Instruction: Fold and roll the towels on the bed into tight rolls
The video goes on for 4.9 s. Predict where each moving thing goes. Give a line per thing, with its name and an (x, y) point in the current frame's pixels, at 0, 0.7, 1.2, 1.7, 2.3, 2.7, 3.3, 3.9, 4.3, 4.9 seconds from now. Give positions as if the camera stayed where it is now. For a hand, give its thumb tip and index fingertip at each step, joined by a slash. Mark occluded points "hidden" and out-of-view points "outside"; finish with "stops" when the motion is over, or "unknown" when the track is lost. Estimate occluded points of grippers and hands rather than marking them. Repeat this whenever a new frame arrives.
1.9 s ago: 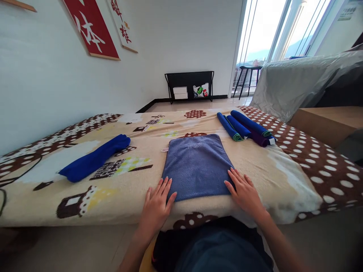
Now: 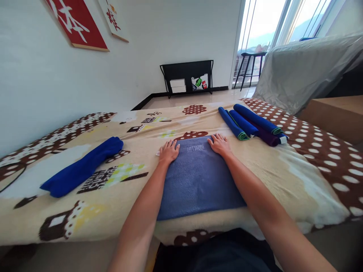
left hand: (179, 145)/(176, 141) (182, 153)/(180, 147) (177, 203)/(183, 187) (153, 223)/(164, 217) (153, 220)/(161, 217) (150, 227)/(159, 222) (155, 210)/(157, 203) (163, 215)/(166, 213) (197, 223)/(207, 209) (159, 227)/(166, 213)
right hand: (208, 139)/(212, 137) (213, 150)/(214, 143) (227, 180)/(220, 168) (252, 209)/(241, 203) (254, 203)/(245, 199) (262, 208)/(251, 204) (253, 192)/(250, 190) (250, 197)/(250, 197) (215, 213)/(203, 203) (254, 210)/(243, 196)

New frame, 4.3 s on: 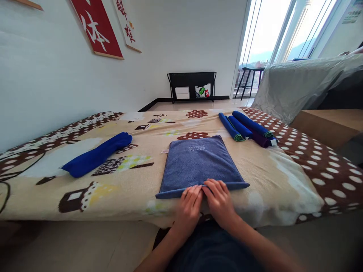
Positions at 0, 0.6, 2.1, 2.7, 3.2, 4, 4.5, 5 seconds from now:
left hand: (195, 200)/(204, 188) (162, 205)/(169, 191) (179, 197)/(183, 185) (180, 188)/(183, 177) (190, 185)/(193, 177) (178, 182)/(179, 178) (177, 177)/(176, 170) (184, 175)/(183, 167)
right hand: (210, 193)/(200, 185) (243, 195)/(235, 182) (232, 188)/(224, 177) (221, 184)/(218, 173) (214, 182)/(211, 175) (223, 175)/(222, 171) (222, 171)/(222, 164) (215, 169)/(214, 162)

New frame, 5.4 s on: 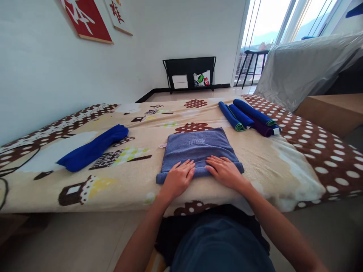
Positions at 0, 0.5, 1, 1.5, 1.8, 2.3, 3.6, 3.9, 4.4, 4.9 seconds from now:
left hand: (192, 171)/(196, 165) (193, 166)/(192, 156) (165, 187)/(173, 177) (163, 178)/(169, 175) (176, 174)/(183, 167) (176, 173)/(176, 165) (171, 141)/(170, 142) (171, 139)/(170, 137) (176, 149)/(177, 141) (165, 187)/(174, 176)
right hand: (208, 168)/(205, 162) (205, 163)/(203, 156) (242, 176)/(233, 169) (240, 166)/(234, 165) (227, 168)/(220, 162) (223, 166)/(221, 159) (222, 134)/(225, 134) (221, 133)/(224, 130) (219, 145)/(216, 138) (237, 173)/(227, 164)

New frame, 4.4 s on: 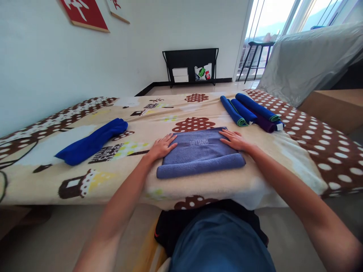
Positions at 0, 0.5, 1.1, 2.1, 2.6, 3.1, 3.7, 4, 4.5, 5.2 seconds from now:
left hand: (177, 144)/(177, 136) (165, 182)/(174, 171) (160, 169)/(166, 160) (174, 172)/(183, 159) (175, 167)/(181, 164) (180, 173)/(180, 158) (175, 174)/(175, 159) stops
right hand: (220, 140)/(217, 133) (238, 169)/(229, 160) (237, 156)/(229, 153) (229, 165)/(219, 155) (225, 161)/(220, 161) (224, 168)/(219, 152) (228, 167)/(223, 152) unknown

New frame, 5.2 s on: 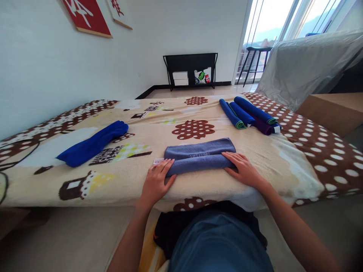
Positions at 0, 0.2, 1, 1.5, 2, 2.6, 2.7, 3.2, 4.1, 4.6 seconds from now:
left hand: (175, 175)/(176, 161) (175, 175)/(175, 161) (174, 168)/(174, 157) (172, 146)/(170, 147) (181, 148)/(184, 141) (152, 155)/(157, 147) (153, 166)/(159, 155) (165, 168)/(171, 161) (171, 173)/(178, 160) (189, 162)/(194, 151)
right hand: (227, 168)/(221, 154) (226, 168)/(221, 154) (227, 156)/(222, 148) (225, 138)/(225, 137) (215, 143)/(210, 138) (239, 147)/(231, 143) (240, 153)/(232, 148) (233, 157)/(227, 154) (232, 165)/(223, 155) (210, 159)/(201, 148)

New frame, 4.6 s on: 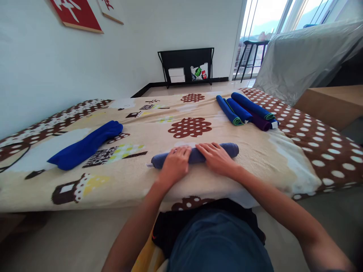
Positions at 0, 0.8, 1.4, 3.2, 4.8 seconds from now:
grey-blue embroidered towel: (195, 155) (196, 154) (194, 151) (223, 121) (229, 103)
left hand: (185, 161)/(190, 150) (182, 164)/(178, 153) (173, 158)/(174, 151) (215, 168)/(214, 151) (209, 164)/(215, 162)
right hand: (207, 157)/(197, 147) (216, 158)/(211, 145) (219, 154)/(212, 142) (216, 53)/(208, 49) (239, 113)/(233, 110)

